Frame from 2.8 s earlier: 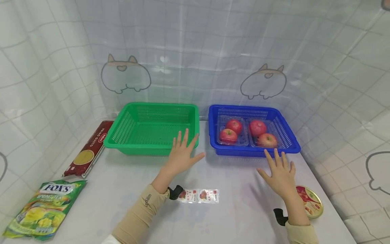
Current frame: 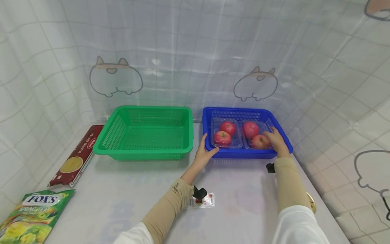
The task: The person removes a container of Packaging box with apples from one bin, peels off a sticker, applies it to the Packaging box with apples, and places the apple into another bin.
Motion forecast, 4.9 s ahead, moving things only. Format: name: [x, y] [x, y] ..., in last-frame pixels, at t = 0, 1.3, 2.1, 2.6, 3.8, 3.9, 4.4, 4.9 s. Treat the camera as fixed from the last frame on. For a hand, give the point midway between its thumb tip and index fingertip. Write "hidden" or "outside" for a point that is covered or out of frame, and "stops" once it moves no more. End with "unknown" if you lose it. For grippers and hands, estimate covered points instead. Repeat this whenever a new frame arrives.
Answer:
clear plastic box of two apples: [257, 135] [259, 126] [239, 120] [224, 123] [207, 140] [207, 142] [203, 158] [201, 176]
left hand: [207, 141] [207, 140] [212, 134] [206, 128] [176, 128] [176, 129] [172, 145] [169, 167]
right hand: [264, 130] [270, 124] [250, 120] [235, 126] [225, 131] [225, 134] [223, 151] [218, 167]

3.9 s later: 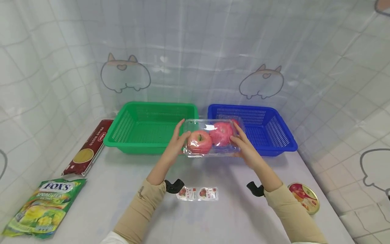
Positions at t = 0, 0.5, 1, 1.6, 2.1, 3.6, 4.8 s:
clear plastic box of two apples: [211, 138] [207, 153] [205, 170] [202, 167] stops
white fruit label sticker: [186, 194] [186, 194] [186, 194] [186, 194] [186, 194] [187, 206] [200, 197]
clear backing strip with a fruit label: [199, 194] [199, 194] [199, 194] [199, 194] [199, 194] [197, 206] [202, 199]
left hand: [181, 125] [177, 140] [175, 161] [175, 163] [176, 164] [175, 206] [192, 196]
right hand: [229, 130] [226, 147] [221, 162] [216, 161] [215, 161] [207, 170] [201, 190]

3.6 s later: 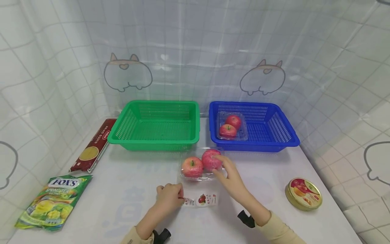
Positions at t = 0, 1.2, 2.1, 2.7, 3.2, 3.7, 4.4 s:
white fruit label sticker: [188, 201] [200, 191] [203, 163] [202, 157] stops
clear backing strip with a fruit label: [197, 201] [202, 194] stops
left hand: [177, 201] [193, 191] [194, 165] [193, 155] [195, 163] [195, 160] [194, 158]
right hand: [207, 166] [201, 185] [202, 165] [202, 164] [204, 166] [202, 162] [202, 161]

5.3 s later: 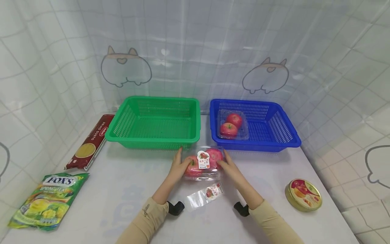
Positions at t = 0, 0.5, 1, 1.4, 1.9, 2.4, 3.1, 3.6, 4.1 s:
clear plastic box of two apples: [203, 163] [202, 164] [205, 157] [204, 154] [189, 131] [181, 119] [174, 114] [173, 120] [176, 123]
white fruit label sticker: [204, 160] [204, 161] [210, 150] [207, 146] [189, 125] [182, 112] [176, 107] [175, 113] [178, 116]
left hand: [180, 153] [178, 154] [171, 149] [177, 152] [165, 140] [159, 127] [123, 119] [107, 134] [107, 135]
right hand: [216, 156] [217, 154] [224, 136] [221, 126] [207, 126] [191, 121] [183, 114] [181, 119] [183, 123]

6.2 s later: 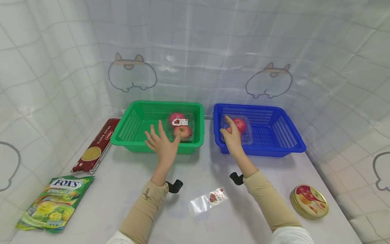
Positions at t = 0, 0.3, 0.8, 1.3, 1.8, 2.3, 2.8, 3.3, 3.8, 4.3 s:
clear plastic box of two apples: [237, 129] [237, 129] [237, 129] [237, 129] [236, 129] [235, 130] [238, 127] [241, 120] [232, 120] [227, 122]
left hand: [163, 126] [188, 125] [218, 131] [223, 136] [219, 138] [218, 139] [218, 138] [219, 131] [213, 122] [207, 122]
right hand: [218, 122] [226, 124] [238, 125] [244, 124] [244, 127] [242, 128] [247, 126] [252, 120] [243, 122] [236, 124]

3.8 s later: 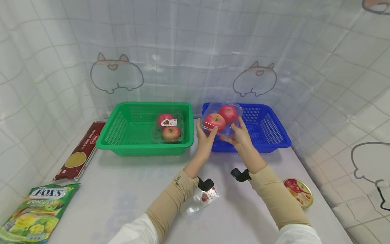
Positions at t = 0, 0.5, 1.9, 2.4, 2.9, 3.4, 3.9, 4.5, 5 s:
clear plastic box of two apples: [221, 119] [215, 122] [201, 137] [198, 148] [198, 164] [197, 167] stops
left hand: [202, 122] [196, 122] [172, 127] [167, 138] [168, 160] [170, 165] [170, 164] [170, 164] [164, 165]
right hand: [231, 120] [225, 123] [218, 129] [216, 141] [216, 156] [214, 161] stops

